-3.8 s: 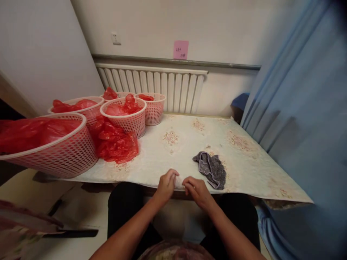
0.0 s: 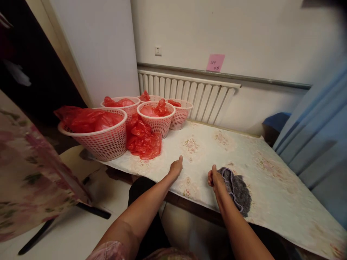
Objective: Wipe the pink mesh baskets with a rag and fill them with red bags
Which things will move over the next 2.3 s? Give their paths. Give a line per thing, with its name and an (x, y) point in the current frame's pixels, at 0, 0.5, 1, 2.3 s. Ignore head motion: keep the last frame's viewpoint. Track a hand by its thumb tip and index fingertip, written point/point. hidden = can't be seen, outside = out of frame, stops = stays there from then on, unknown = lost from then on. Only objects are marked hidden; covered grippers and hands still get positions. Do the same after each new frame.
pink mesh basket: (100, 136) (100, 136) (101, 136) (196, 157)
filled red plastic bag: (91, 120) (91, 120) (88, 122) (194, 147)
left hand: (181, 156)/(183, 168) (131, 145)/(130, 139) (98, 137)/(99, 136) (193, 166)/(190, 169)
right hand: (214, 165)/(209, 175) (201, 188)/(199, 189) (201, 188)/(199, 188) (236, 183)/(234, 182)

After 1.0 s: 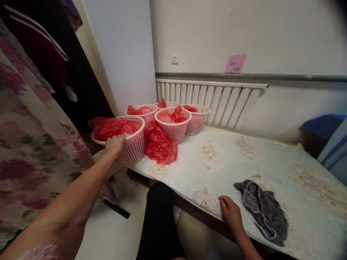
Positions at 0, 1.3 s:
pink mesh basket: (125, 141) (215, 167)
filled red plastic bag: (115, 129) (215, 157)
left hand: (123, 142)/(124, 141) (212, 177)/(209, 179)
right hand: (221, 200)/(219, 200) (266, 201)/(263, 199)

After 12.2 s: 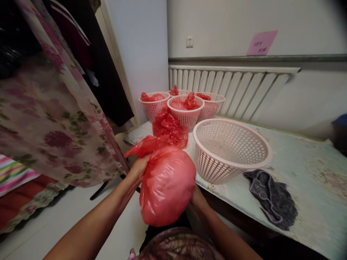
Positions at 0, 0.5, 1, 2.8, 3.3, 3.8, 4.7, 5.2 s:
pink mesh basket: (228, 150) (228, 150) (228, 150) (228, 150) (228, 150) (228, 150) (221, 145) (222, 146)
filled red plastic bag: (165, 182) (168, 173) (170, 179) hidden hidden (146, 122) stops
gray rag: (272, 198) (272, 198) (272, 198) (272, 198) (272, 198) (272, 198) (258, 185) (278, 193)

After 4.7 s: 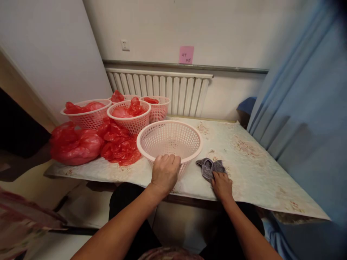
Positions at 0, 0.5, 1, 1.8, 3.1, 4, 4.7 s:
pink mesh basket: (170, 148) (171, 148) (170, 147) (170, 147) (171, 149) (173, 148) (177, 145)
gray rag: (211, 169) (221, 171) (180, 163) (201, 165) (194, 154) (195, 155) (191, 165)
left hand: (179, 163)/(178, 165) (178, 163)/(177, 166) (178, 165)/(178, 169) (178, 164)/(176, 168) (156, 156)/(154, 160) (160, 155)/(160, 159) (171, 158)/(168, 160)
right hand: (213, 178)/(212, 173) (226, 164)/(225, 162) (179, 173)/(174, 162) (198, 147)/(193, 147) (191, 160)/(188, 152) (192, 160)/(190, 153) (180, 164)/(184, 161)

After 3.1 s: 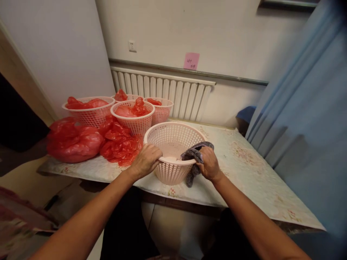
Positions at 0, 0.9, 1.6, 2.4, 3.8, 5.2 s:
pink mesh basket: (174, 152) (176, 151) (181, 148) (185, 147) (188, 150) (205, 162)
gray rag: (195, 158) (198, 160) (195, 169) (196, 182) (211, 162) (251, 157)
left hand: (162, 158)/(159, 161) (167, 157)/(165, 161) (179, 161)/(175, 163) (181, 154)/(179, 161) (186, 150)/(184, 156) (187, 162)/(186, 168)
right hand: (198, 164)/(194, 156) (199, 164)/(195, 156) (187, 167)/(190, 164) (183, 165)/(189, 166) (209, 160)/(206, 158) (272, 141)/(256, 142)

